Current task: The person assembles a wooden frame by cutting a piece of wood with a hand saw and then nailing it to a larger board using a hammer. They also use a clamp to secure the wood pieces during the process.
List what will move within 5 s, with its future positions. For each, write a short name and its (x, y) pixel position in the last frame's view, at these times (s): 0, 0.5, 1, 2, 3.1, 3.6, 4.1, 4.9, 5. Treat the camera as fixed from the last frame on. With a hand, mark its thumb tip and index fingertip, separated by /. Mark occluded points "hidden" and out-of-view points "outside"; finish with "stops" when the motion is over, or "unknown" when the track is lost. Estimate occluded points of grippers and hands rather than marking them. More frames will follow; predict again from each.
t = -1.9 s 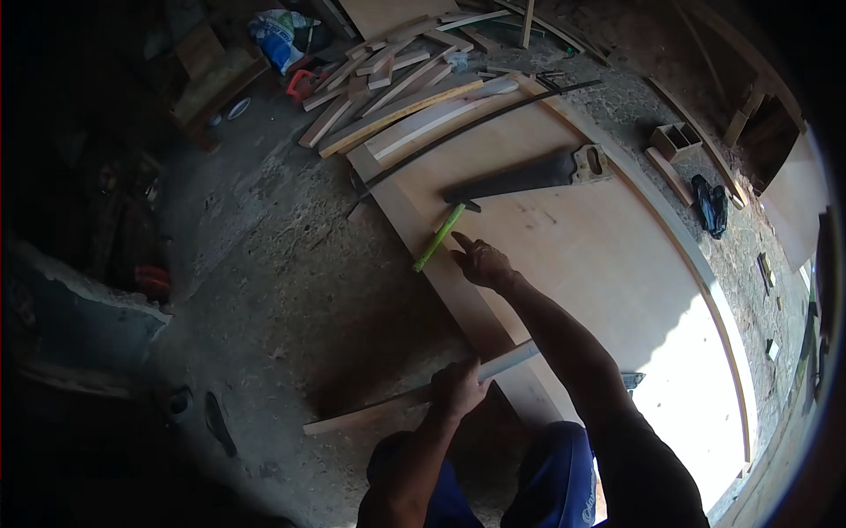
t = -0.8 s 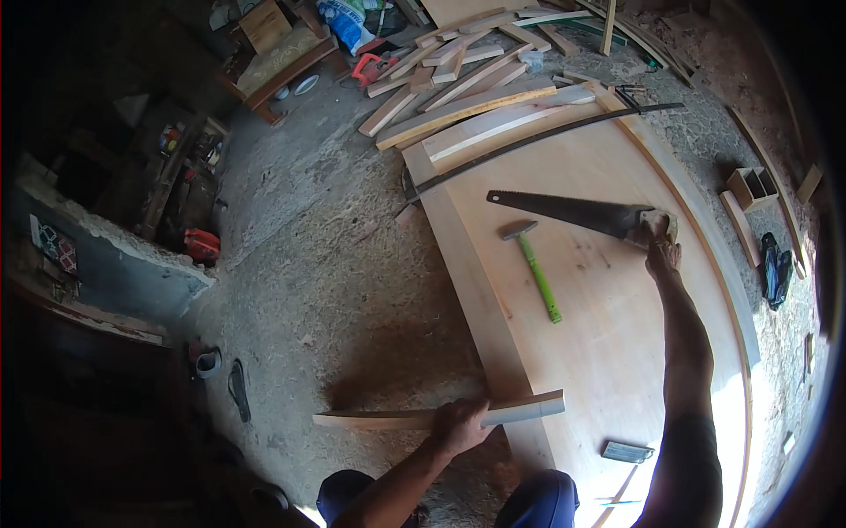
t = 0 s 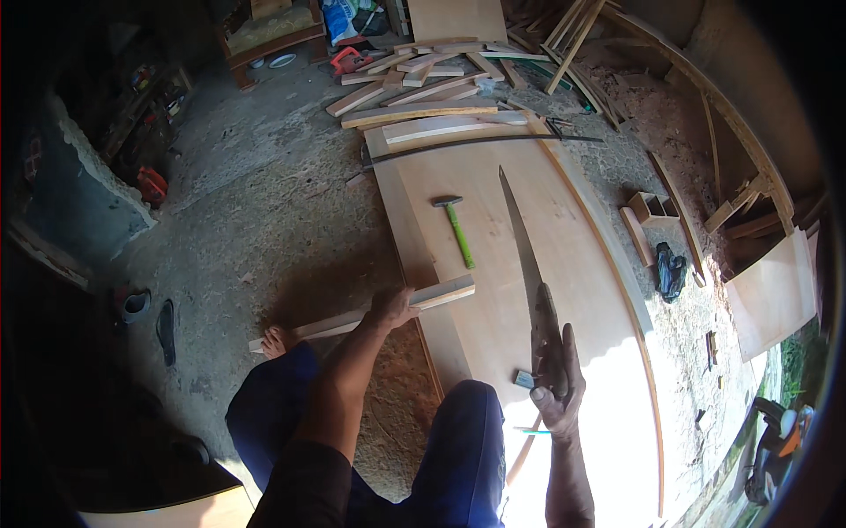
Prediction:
hand saw with wooden handle: (531, 275) (484, 334) (473, 335) (469, 325) (466, 332) (453, 280) (464, 306) (474, 345) (487, 374)
left hand: (420, 308)/(413, 289) (442, 285)/(436, 271) (444, 285)/(442, 267) (444, 285)/(444, 269) (439, 285)/(440, 268) (443, 289)/(436, 268) (446, 295)/(438, 281) stops
right hand: (529, 382)/(568, 326) (500, 417)/(521, 391) (490, 417)/(510, 389) (486, 404)/(502, 378) (494, 412)/(502, 384) (468, 345)/(477, 317) (488, 384)/(495, 357) (505, 426)/(505, 398) (517, 451)/(512, 421)

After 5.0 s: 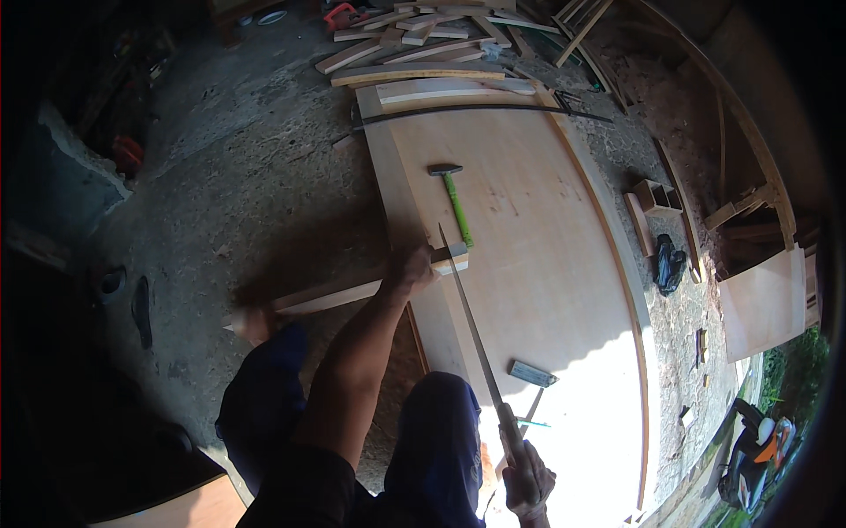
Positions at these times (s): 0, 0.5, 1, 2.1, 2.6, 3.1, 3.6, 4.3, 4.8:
hand saw with wooden handle: (489, 376) (494, 379) (496, 383) (451, 246) (473, 325) (481, 343) (480, 349) (454, 248) (448, 243)
right hand: (514, 452)/(511, 423) (504, 451)/(516, 423) (507, 457)/(515, 427) (491, 394)/(503, 366) (494, 403)/(498, 373) (499, 428)/(505, 399) (501, 432)/(508, 407) (469, 326)/(476, 297) (462, 328)/(471, 296)

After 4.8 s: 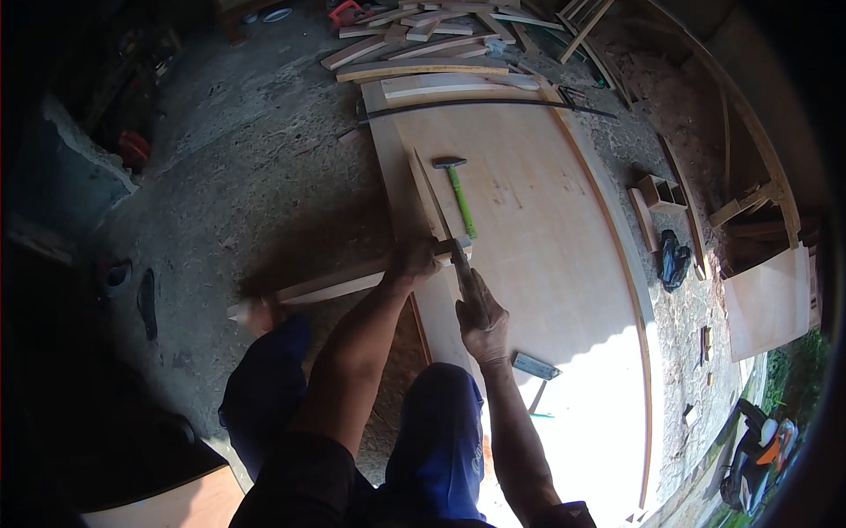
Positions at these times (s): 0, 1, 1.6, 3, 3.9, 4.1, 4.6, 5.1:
hand saw with wooden handle: (448, 234) (442, 235) (455, 273) (463, 245) (478, 327) (468, 253) (454, 244) (455, 249)
wooden plank with a knot: (349, 280) (343, 279) (332, 282) (358, 282) (338, 279) (341, 275) (331, 277) (330, 279)
left hand: (436, 262)/(436, 248) (427, 258)/(433, 246) (416, 255)/(420, 251) (450, 267)/(452, 250) (428, 269)/(422, 257) (431, 266)/(432, 255) (428, 263)/(427, 253) (429, 262)/(425, 250)
right hand: (463, 319)/(472, 286) (452, 307)/(458, 272) (459, 354)/(466, 324) (467, 316)/(477, 287) (475, 413)/(490, 385) (449, 332)/(463, 296) (442, 322)/(454, 292) (446, 324)/(456, 297)

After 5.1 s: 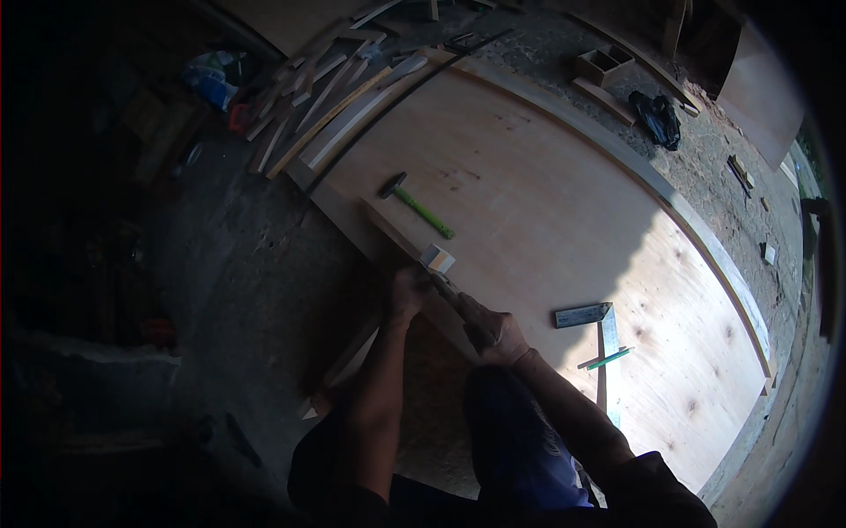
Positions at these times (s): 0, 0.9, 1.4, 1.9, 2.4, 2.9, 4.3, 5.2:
hand saw with wooden handle: (426, 269) (474, 300) (491, 314) (491, 279) (540, 219) (548, 227) stops
wooden plank with a knot: (364, 343) (380, 339) (385, 339) (373, 343) (378, 349) (431, 325) (484, 324) (670, 287)
small wooden offcut block: hidden hidden hidden (484, 250) (484, 250) (484, 250) (699, 182) hidden
left hand: (436, 280)/(429, 272) (452, 281)/(439, 272) (455, 282)/(439, 274) (437, 284)/(427, 270) (372, 364)/(367, 347) (403, 298)/(386, 268) (458, 340)/(494, 324) (624, 374)/(639, 323)
right hand: (473, 330)/(465, 302) (528, 367)/(520, 338) (541, 380)/(532, 354) (554, 367)/(546, 358) (584, 289)/(566, 273) (549, 396)/(517, 358) (692, 240)/(696, 236) (656, 442)/(692, 404)

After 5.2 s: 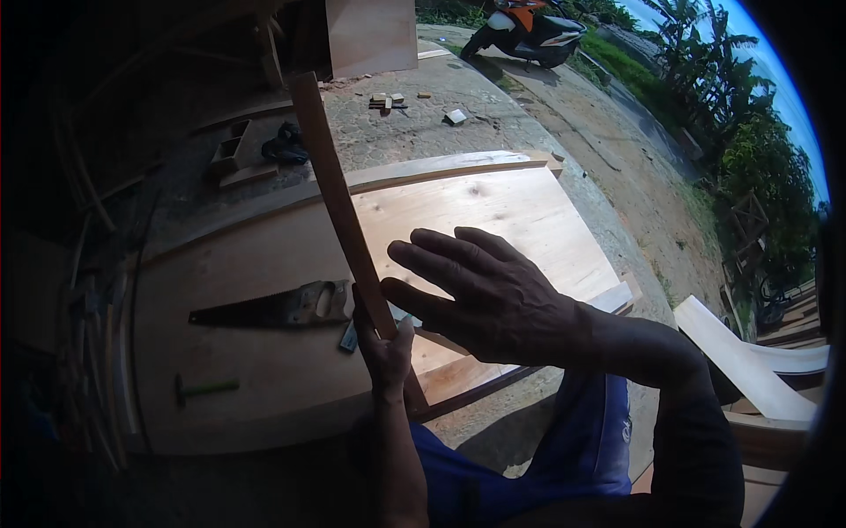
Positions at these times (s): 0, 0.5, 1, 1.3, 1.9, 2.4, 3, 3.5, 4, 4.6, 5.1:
wooden plank with a knot: (354, 244) (511, 280) (576, 228) (589, 229) (580, 227) (608, 243) (583, 221) (583, 222) (588, 234) stops
left hand: (405, 320)/(365, 288) (461, 296)/(496, 262) (543, 313)/(545, 290) (579, 327)/(576, 308) (599, 305)/(589, 294) (602, 310)/(599, 304) (600, 301)/(590, 292) (603, 300)/(587, 274) (612, 298)/(593, 275) (592, 250)/(568, 248) (594, 244)/(583, 235)
right hand: (433, 324)/(396, 281) (592, 300)/(565, 261) (601, 299)/(607, 270) (608, 286)/(614, 259) (599, 274)/(604, 259) (637, 259)/(615, 259) (599, 275)/(605, 254) (592, 263)/(593, 248) (616, 292)/(616, 276) stops

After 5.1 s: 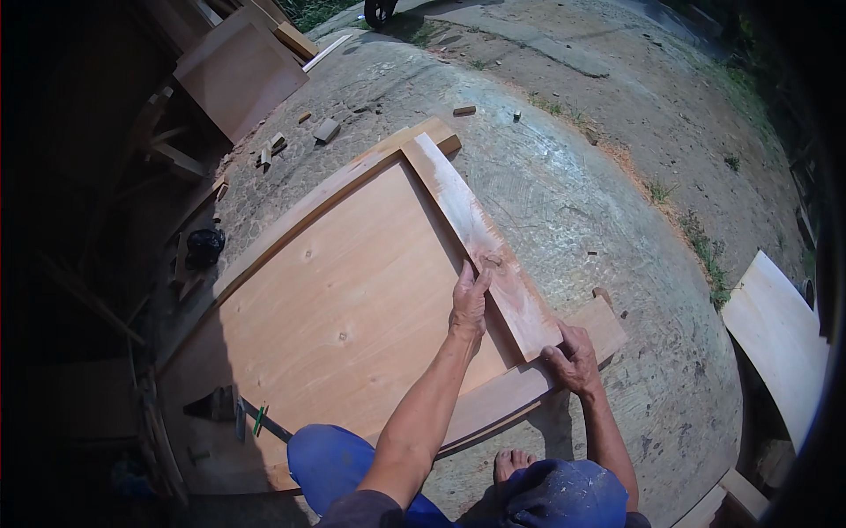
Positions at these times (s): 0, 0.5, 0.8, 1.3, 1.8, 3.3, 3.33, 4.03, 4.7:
green-handled hammer: (198, 455) (198, 455) (198, 455) (198, 455) (198, 455) (192, 432) (192, 419) (601, 354) (589, 374)
wooden plank with a knot: (481, 246) (480, 246) (481, 248) (484, 249) (492, 227) (406, 236) (406, 236) (479, 254) (484, 256)
left hand: (490, 268)/(482, 248) (488, 269)/(482, 249) (509, 309)/(504, 308) (535, 338)/(520, 348) (360, 317)/(352, 311) (217, 441)/(220, 430) (221, 436)/(223, 425) (517, 336)/(494, 330) (522, 332)/(518, 334)
right hand: (545, 351)/(553, 317) (546, 351)/(556, 317) (546, 347)/(556, 314) (547, 352)/(558, 315) (571, 319)/(576, 289) (385, 310)/(385, 283) (366, 320)/(369, 294) (576, 385)/(578, 366) (563, 406)/(564, 392)

